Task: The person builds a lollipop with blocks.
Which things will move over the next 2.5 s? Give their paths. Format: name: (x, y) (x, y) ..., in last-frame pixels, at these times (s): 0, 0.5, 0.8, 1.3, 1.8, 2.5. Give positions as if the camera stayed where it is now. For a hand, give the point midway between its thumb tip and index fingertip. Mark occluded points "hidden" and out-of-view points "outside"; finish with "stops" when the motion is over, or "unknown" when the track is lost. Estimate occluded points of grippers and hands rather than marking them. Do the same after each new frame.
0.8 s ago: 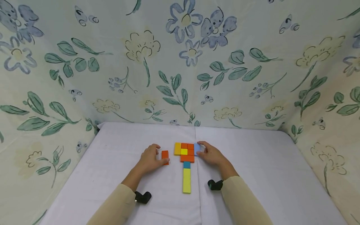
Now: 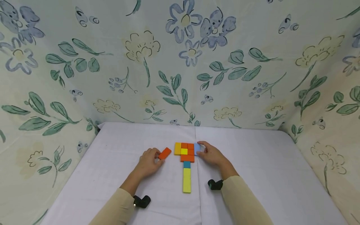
orange rectangular block: (165, 153) (165, 153) (165, 153) (169, 146) (181, 139) (187, 139)
left hand: (164, 158) (163, 155) (162, 155) (167, 148) (179, 140) (185, 138)

